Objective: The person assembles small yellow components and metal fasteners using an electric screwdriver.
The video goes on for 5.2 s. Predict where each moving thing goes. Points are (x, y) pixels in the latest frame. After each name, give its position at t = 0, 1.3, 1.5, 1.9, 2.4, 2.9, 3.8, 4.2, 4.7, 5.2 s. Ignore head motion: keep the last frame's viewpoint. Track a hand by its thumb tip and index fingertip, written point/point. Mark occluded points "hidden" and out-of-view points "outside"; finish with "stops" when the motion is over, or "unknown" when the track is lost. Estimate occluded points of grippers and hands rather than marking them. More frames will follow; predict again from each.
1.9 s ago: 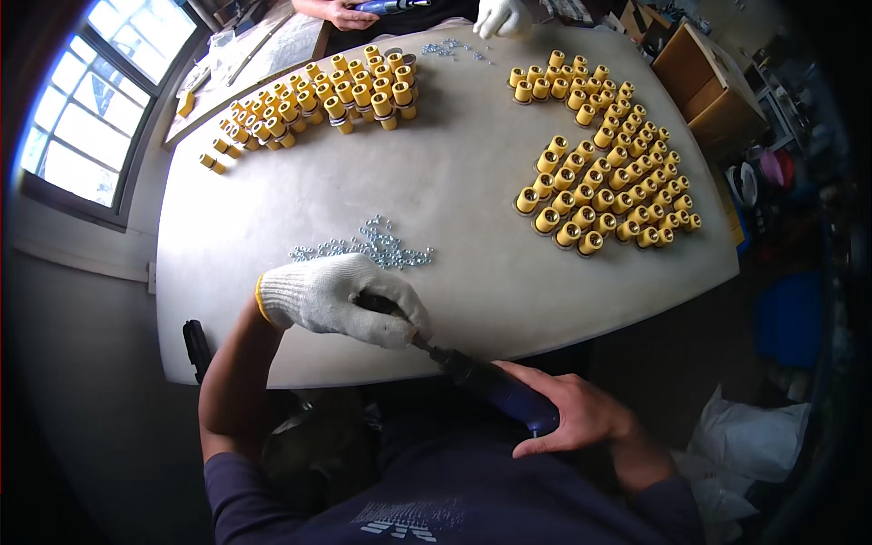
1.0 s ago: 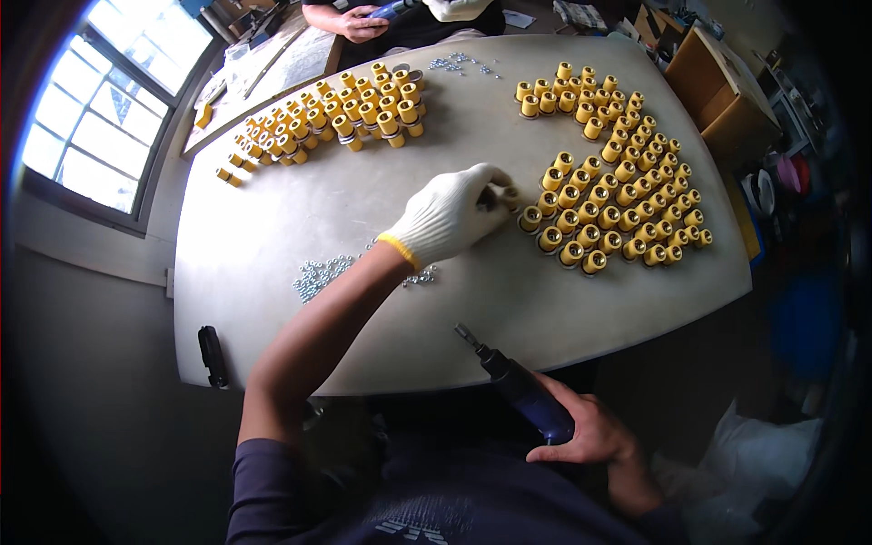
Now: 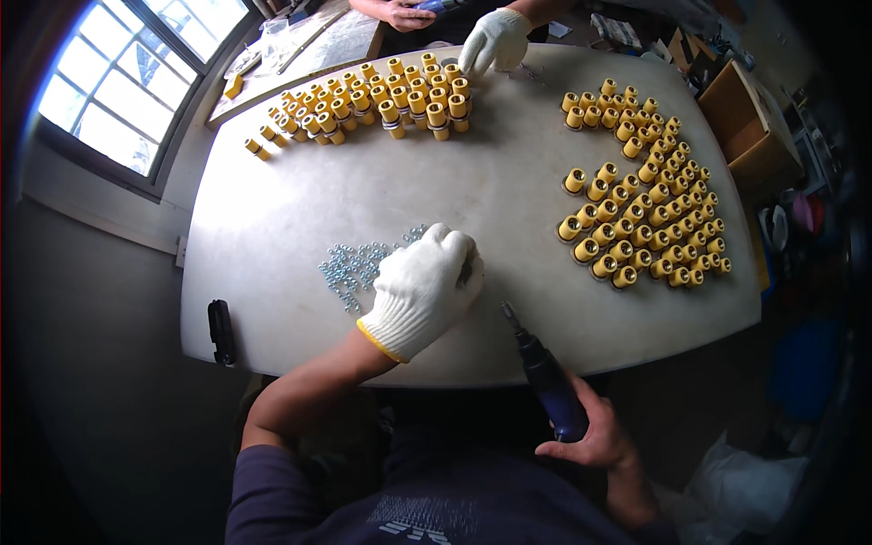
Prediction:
blue electric screwdriver: (549, 383) (538, 376) (537, 377) (534, 379) (510, 378) (509, 380) (500, 415) (527, 402) (536, 405) (540, 398)
yellow cylindrical component: (390, 110) (390, 110) (384, 113) (378, 149) (424, 261) (441, 304) hidden hidden hidden (573, 194)
left hand: (471, 264)/(462, 261) (396, 124)/(370, 119) (398, 115)/(377, 114) (380, 151)/(393, 153) (420, 227)/(431, 256) (447, 265)/(444, 286) (449, 311)/(442, 321) (446, 340)/(452, 326) (550, 216)/(535, 194) (467, 281)/(458, 269)
right hand: (535, 457)/(556, 367) (523, 442)/(550, 352) unknown

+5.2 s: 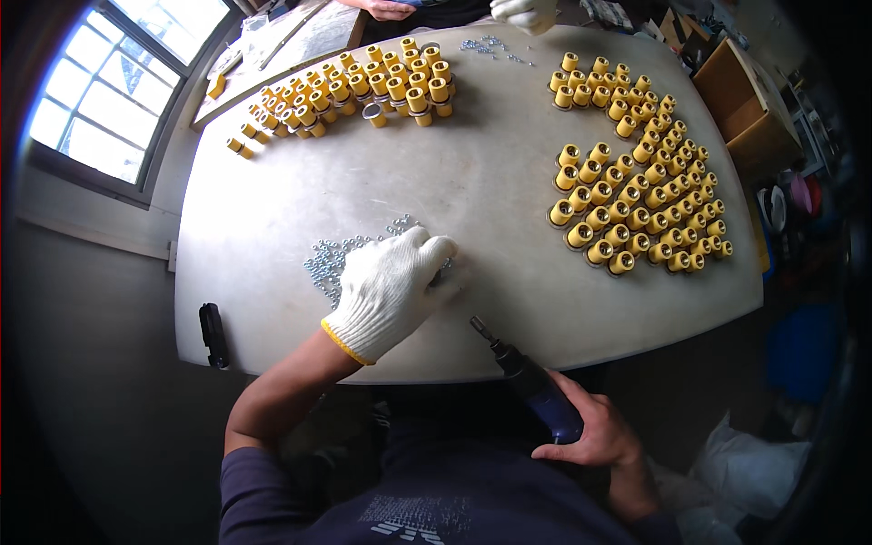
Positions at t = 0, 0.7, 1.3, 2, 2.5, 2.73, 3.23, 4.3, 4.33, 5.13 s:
blue electric screwdriver: (537, 391) (537, 377) (536, 373) (538, 374) (514, 375) (507, 378) (513, 394) (549, 386) (547, 385) (538, 387)
yellow cylindrical component: (417, 99) (417, 99) (417, 99) (412, 105) (415, 276) (422, 293) hidden (501, 225) (507, 212) (546, 186)
left hand: (457, 272)/(446, 259) (462, 262)/(474, 284) (476, 275)/(474, 291) (422, 114)/(406, 104) (419, 236)/(434, 275) (433, 247)/(435, 291) (453, 283)/(448, 307) (497, 243)/(495, 227) (502, 230)/(499, 214) (436, 243)/(432, 238)
right hand: (531, 458)/(546, 368) (522, 441)/(546, 352) (523, 433)/(546, 348) (523, 441)/(552, 351) (508, 441)/(529, 349) (505, 440)/(523, 352) (509, 450)/(522, 362) (545, 457)/(557, 367) (543, 458)/(553, 369) (536, 459)/(543, 370)

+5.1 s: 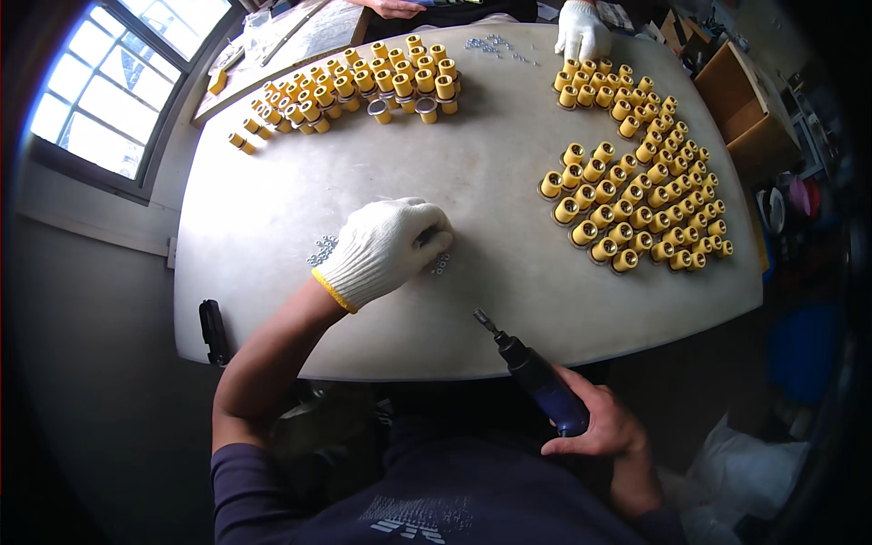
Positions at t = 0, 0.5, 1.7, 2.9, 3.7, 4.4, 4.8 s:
blue electric screwdriver: (542, 384) (545, 382) (541, 364) (528, 374) (515, 372) stops
yellow cylindrical component: (444, 87) (444, 87) (444, 87) (413, 227) (415, 263) (416, 293) (428, 302)
left hand: (441, 240)/(437, 235) (429, 241)/(421, 243) (451, 149)/(431, 129) (406, 205)/(428, 207) (419, 240)/(419, 237) (430, 247)/(429, 275) (448, 254)/(451, 277)
right hand: (541, 456)/(547, 367) (538, 454)/(550, 364) (525, 432)/(550, 340) (517, 441)/(540, 347) (509, 438)/(528, 348) stops

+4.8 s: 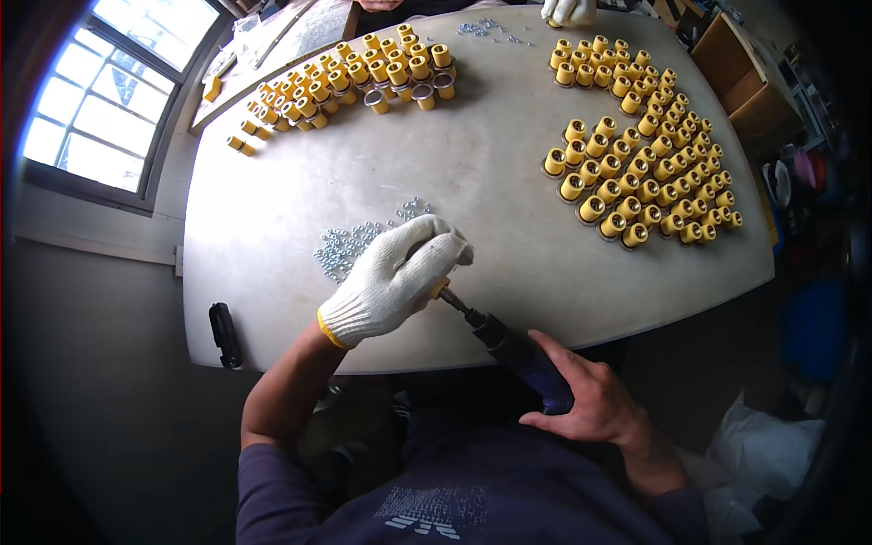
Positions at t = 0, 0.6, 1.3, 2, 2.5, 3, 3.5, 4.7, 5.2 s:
blue electric screwdriver: (525, 358) (518, 380) (542, 378) (559, 371) (580, 353) (567, 353) (562, 352) (537, 348) (540, 357)
yellow cylindrical component: (437, 287) (442, 293) (448, 299) (512, 150) (553, 113) stops
small silver nut: hidden hidden hidden hidden hidden hidden hidden (475, 262) (480, 283)
left hand: (454, 237)/(460, 261) (467, 262)/(461, 276) (458, 334)/(469, 305) (506, 169)/(493, 148) (456, 192)/(446, 196) (456, 252)/(451, 238) (450, 245)/(440, 242) (471, 276)/(462, 251) (484, 308)/(464, 275)
right hand: (524, 420)/(537, 331) (518, 442)/(524, 348) (551, 453)/(544, 348) (558, 444)/(564, 348) (572, 436)/(575, 340) (563, 434)/(566, 338) (559, 433)/(560, 336) (524, 419)/(542, 316) (528, 426)/(545, 324)

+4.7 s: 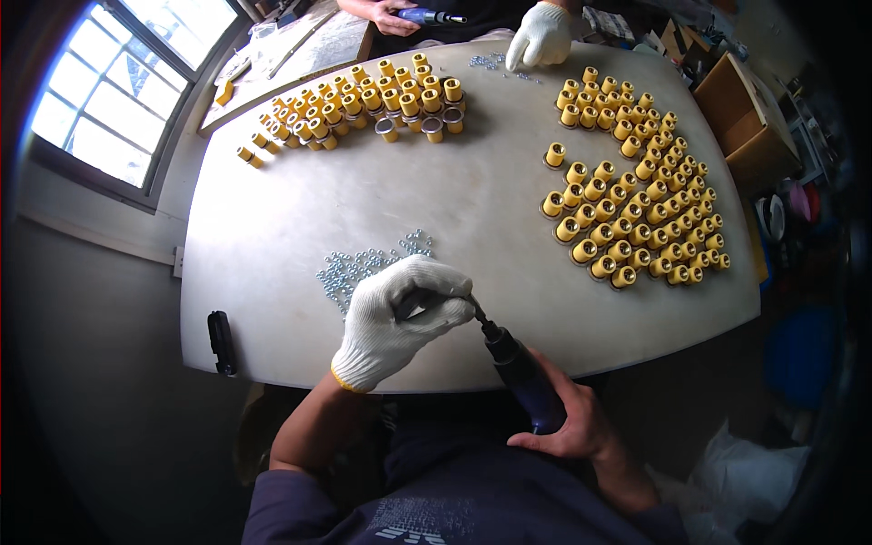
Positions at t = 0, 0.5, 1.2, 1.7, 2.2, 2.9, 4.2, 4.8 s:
blue electric screwdriver: (525, 379) (527, 387) (539, 391) (534, 389) (541, 390) (529, 393) (508, 417) (540, 402)
small silver nut: (471, 298) (476, 319) (498, 326) (489, 320) (500, 320) (469, 312) hidden hidden
left hand: (467, 311)/(460, 287) (478, 342)/(461, 311) (477, 355)/(479, 322) (397, 146)/(369, 122) (404, 154)/(386, 153) (410, 171)/(405, 204) (454, 317)/(439, 323) (500, 210)/(487, 193)
right hand: (509, 443)/(531, 349) (512, 449)/(533, 356) (519, 456)/(538, 364) (518, 457)/(535, 364) (521, 456)/(541, 367) (513, 457)/(541, 365) (530, 483)/(493, 407) (535, 470)/(544, 378)

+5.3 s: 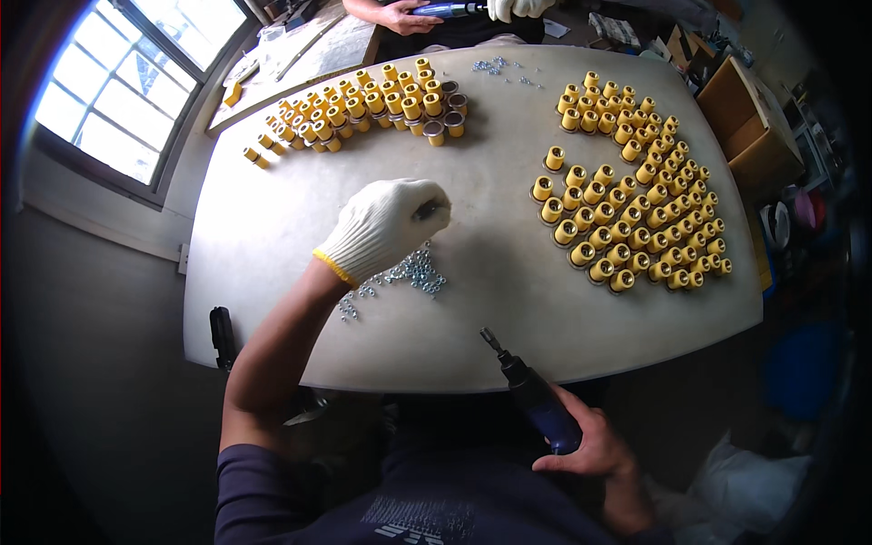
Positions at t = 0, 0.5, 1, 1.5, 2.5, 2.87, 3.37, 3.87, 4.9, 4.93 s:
blue electric screwdriver: (540, 402) (533, 400) (526, 386) (529, 382) (535, 380) (539, 385) (516, 387) (514, 414) (538, 406) (538, 405)
yellow cylindrical component: (435, 134) (435, 134) (435, 134) (435, 134) (447, 188) (452, 214) (449, 316) (475, 271) (513, 200) (516, 197)
left hand: (445, 216)/(441, 210) (425, 240)/(420, 238) (451, 275)/(457, 297) (465, 283)/(454, 314) (459, 163)/(442, 146) (453, 175)/(451, 205) (460, 273)/(453, 290) (462, 302)/(456, 315) (526, 212)/(512, 193) (528, 210)/(515, 191)
right hand: (530, 472)/(543, 384) (523, 471)/(536, 382) (511, 452)/(535, 360) (514, 447)/(539, 356) (514, 450)/(543, 357) (515, 451)/(550, 360) (507, 446)/(530, 359) (518, 477)/(507, 394) (527, 473)/(542, 383) (528, 473)/(543, 383)

